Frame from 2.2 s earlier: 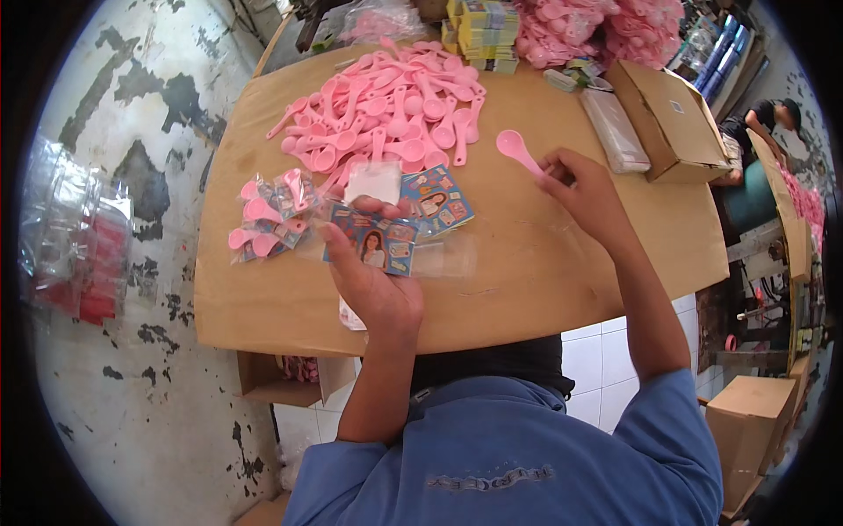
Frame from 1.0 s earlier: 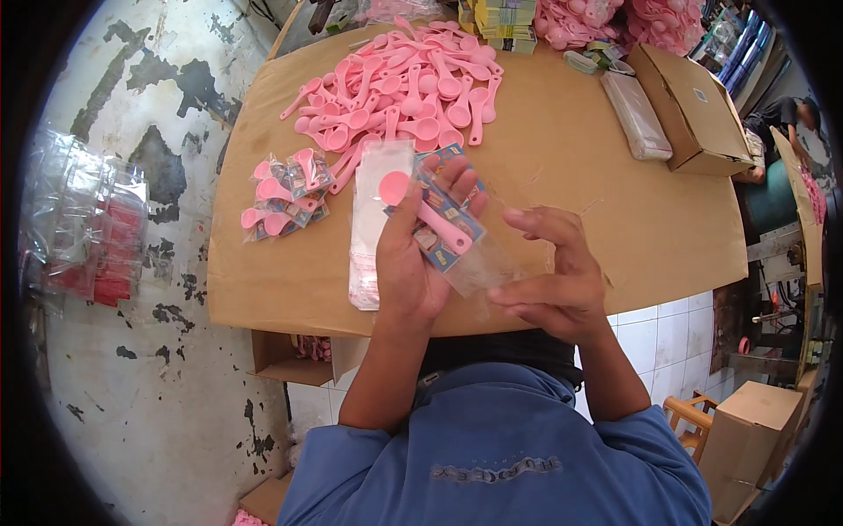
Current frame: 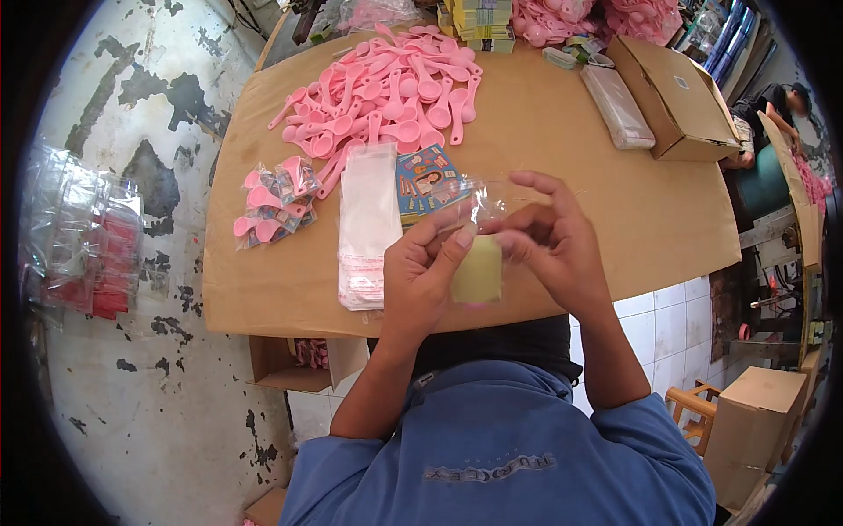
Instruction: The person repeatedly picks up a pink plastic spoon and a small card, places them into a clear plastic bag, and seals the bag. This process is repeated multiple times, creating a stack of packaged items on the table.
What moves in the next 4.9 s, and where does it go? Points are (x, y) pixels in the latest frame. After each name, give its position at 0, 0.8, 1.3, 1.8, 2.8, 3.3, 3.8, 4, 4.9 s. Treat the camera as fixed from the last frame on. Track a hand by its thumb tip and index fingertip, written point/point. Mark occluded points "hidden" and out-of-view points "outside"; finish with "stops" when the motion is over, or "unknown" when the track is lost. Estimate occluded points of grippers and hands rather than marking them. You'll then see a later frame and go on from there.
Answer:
pink plastic spoon: hidden hidden hidden hidden (270, 176) (257, 150) stops
blue picture card with yellow back: (477, 270) (483, 282) (475, 260) (489, 275) (280, 183) (260, 153) stops
clear plastic bag: (479, 252) (489, 258) (475, 256) (491, 274) (280, 183) (260, 153) stops
blue picture card with yellow back: (428, 179) (428, 179) (428, 179) (428, 179) (428, 179) (427, 182) (474, 139) (482, 170) (465, 240)
clear plastic bag: hidden hidden hidden hidden hidden (374, 225) (372, 223) (356, 221) (390, 227)
left hand: (471, 235)/(471, 203) (482, 251)/(470, 203) (463, 233)/(464, 207) (451, 258)/(456, 247) (288, 212)/(291, 184) (333, 199)/(315, 203) (344, 199)/(332, 201) (322, 197)/(314, 188) (390, 217)/(397, 194)
right hand: (500, 242)/(514, 178) (547, 174)/(553, 163) (499, 232)/(493, 224) (516, 233)/(507, 235) (553, 197)/(555, 190) (451, 183)/(471, 182) (488, 152)/(489, 157) (508, 166)/(505, 162) (478, 238)/(470, 233)

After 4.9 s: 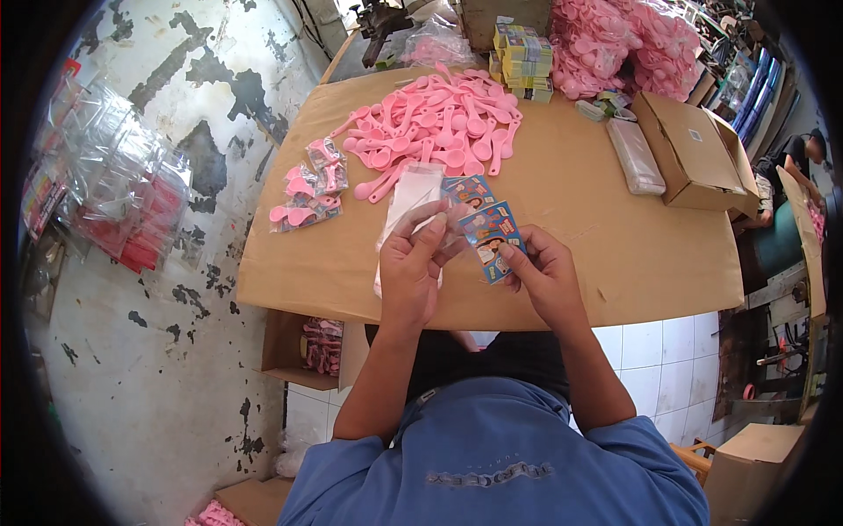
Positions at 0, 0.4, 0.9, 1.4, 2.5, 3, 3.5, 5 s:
pink plastic spoon: (498, 149) (498, 149) (498, 149) (498, 149) (499, 142) (464, 259) (429, 227) (494, 249)
blue picture card with yellow back: (494, 242) (482, 246) (465, 228) (449, 250) (385, 230) (365, 225) (439, 241) (485, 278)
clear plastic bag: (432, 230) (459, 228) (468, 232) (452, 252) (398, 234) (374, 228) (442, 243) (486, 258)
left hand: (435, 221)/(441, 205) (456, 227)/(463, 208) (481, 240)/(477, 209) (433, 225)/(421, 181) (346, 214)/(368, 188) (321, 215)/(347, 185) (391, 208)/(425, 192) (487, 252)/(480, 209)
right hand: (504, 250)/(497, 247) (506, 252)/(502, 244) (495, 241)/(491, 229) (469, 263)/(476, 263) (509, 166)/(521, 158) (499, 273)/(493, 264) (472, 264)/(481, 228) (509, 223)/(514, 193)

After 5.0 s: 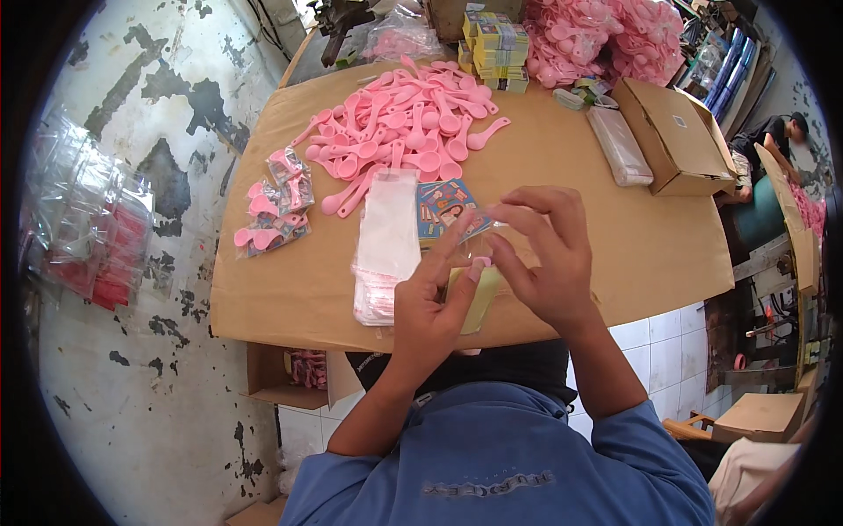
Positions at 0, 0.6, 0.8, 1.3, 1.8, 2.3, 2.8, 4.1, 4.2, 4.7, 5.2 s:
pink plastic spoon: (482, 263) (484, 267) (468, 257) (479, 253) (485, 258) (405, 232) (296, 182) stops
blue picture card with yellow back: (474, 296) (478, 298) (466, 289) (481, 291) (489, 301) (407, 237) (301, 190) stops
clear plastic bag: (474, 274) (482, 276) (467, 277) (479, 282) (489, 298) (407, 234) (300, 188) stops
blue picture card with yellow back: (448, 208) (448, 208) (448, 208) (448, 208) (448, 208) (448, 208) (451, 211) (452, 254) (446, 252) (451, 258) (466, 252)
clear plastic bag: hidden hidden hidden hidden hidden hidden (389, 247) (362, 232) (380, 230) (403, 229) (433, 237)
left hand: (475, 268)/(463, 220) (483, 274)/(475, 234) (466, 260)/(467, 248) (450, 266)/(455, 250) (453, 284)/(452, 271) (378, 261)/(388, 231) (374, 229)/(358, 230) (355, 227)/(358, 210) (374, 227)/(375, 209) (399, 226)/(401, 207) (430, 234)/(428, 210)
right hand: (497, 236)/(504, 203) (559, 189)/(566, 184) (575, 218)/(578, 218) (500, 247)/(490, 242) (510, 273)/(499, 262) (525, 244)/(520, 222) (469, 217)/(489, 214) (467, 257)/(464, 255) (462, 257)/(458, 255) (469, 263)/(463, 260) (487, 253)/(484, 239)

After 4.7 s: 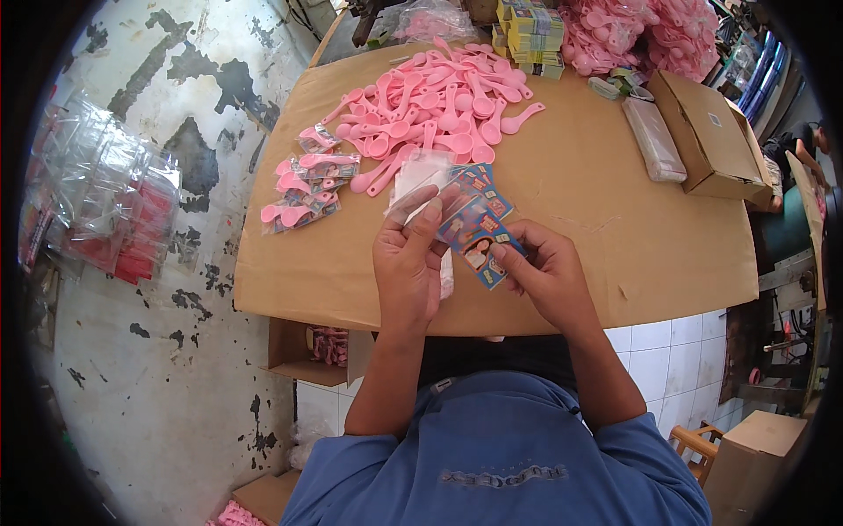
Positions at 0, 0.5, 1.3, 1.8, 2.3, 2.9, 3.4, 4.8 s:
pink plastic spoon: (520, 120) (520, 120) (520, 120) (520, 120) (524, 122) (481, 260) (437, 235) hidden
blue picture card with yellow back: (479, 242) (495, 237) (471, 267) (441, 244) (382, 241) (386, 223) (450, 249) (502, 295)
clear plastic bag: (432, 210) (462, 219) (471, 263) (449, 251) (397, 246) (397, 229) (459, 257) (503, 276)
left hand: (429, 207)/(431, 189) (459, 217)/(459, 192) (457, 241)/(415, 176) (436, 222)/(438, 187) (346, 218)/(365, 196) (338, 212)/(362, 177) (411, 216)/(446, 193) (506, 270)/(496, 211)
right hand: (498, 248)/(492, 245) (516, 239)/(513, 225) (501, 269)/(498, 266) (484, 268)/(500, 258) (545, 128)/(535, 112) (520, 282)/(507, 261) (489, 274)/(500, 225) (521, 229)/(527, 207)

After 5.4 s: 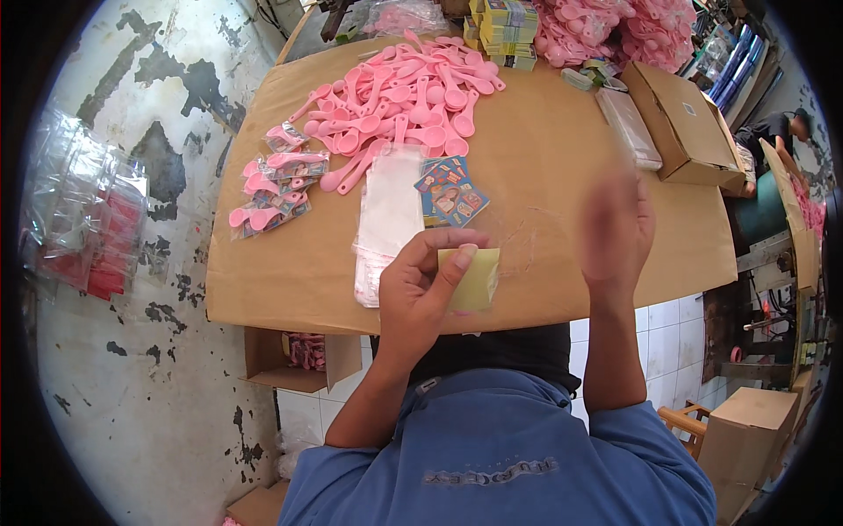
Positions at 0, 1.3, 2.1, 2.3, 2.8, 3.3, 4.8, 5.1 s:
pink plastic spoon: hidden (354, 210) (275, 186) stops
blue picture card with yellow back: (470, 277) (362, 215) (282, 194) stops
clear plastic bag: (474, 268) (361, 212) (279, 192) stops
blue picture card with yellow back: (453, 195) (453, 195) (452, 185) (490, 157) (484, 232) (491, 245) (457, 230) (479, 243)
clear plastic bag: hidden hidden (392, 227) (353, 228) (385, 198) (409, 226) (460, 237) (477, 245)
left hand: (471, 254)/(472, 232) (351, 245)/(350, 210) (361, 208)/(356, 215) (333, 196)/(334, 200) (396, 210)/(395, 196) (416, 220)/(413, 204) (451, 231)/(428, 179) (455, 222)/(430, 160)
right hand: (602, 195)/(603, 183) (536, 237)/(543, 213) (472, 183)/(486, 185) (502, 166)/(509, 174) (506, 231)/(499, 230) (516, 242)/(510, 237) (485, 245)/(474, 233) (489, 261)/(485, 259)

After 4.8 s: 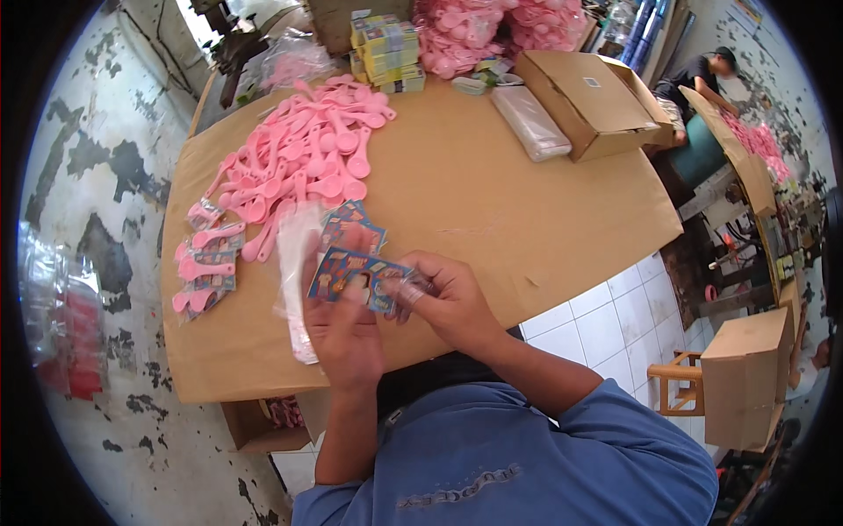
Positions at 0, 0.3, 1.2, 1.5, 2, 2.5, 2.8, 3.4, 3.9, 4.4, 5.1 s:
pink plastic spoon: hidden hidden (370, 158) (379, 161) (361, 302) (321, 280) (312, 285) (389, 244) hidden hidden hidden
blue picture card with yellow back: (358, 280) (385, 286) (286, 319) (278, 317) (277, 298) (338, 292) (324, 301) (380, 289) (391, 312) (395, 323) (411, 331)
clear plastic bag: (369, 283) (386, 287) (293, 323) (285, 321) (279, 301) (344, 297) (330, 309) (387, 270) (387, 291) (395, 300) (405, 306)
left hand: (357, 281)/(326, 235) (356, 272)/(325, 216) (239, 307)/(256, 288) (234, 306)/(251, 287) (227, 302)/(245, 265) (279, 277)/(315, 247) (286, 274)/(310, 242) (315, 270)/(329, 228) (387, 287)/(368, 242) (398, 311)/(379, 257) (407, 309)/(385, 258)
right hand: (395, 285)/(384, 274) (402, 298)/(400, 296) (386, 153)/(367, 147) (406, 158)/(399, 147) (400, 300)/(394, 293) (384, 305)/(383, 279) (389, 340)/(365, 312) (395, 276)/(380, 240) (402, 249)/(399, 218) (400, 234)/(401, 219) (409, 254)/(402, 241)

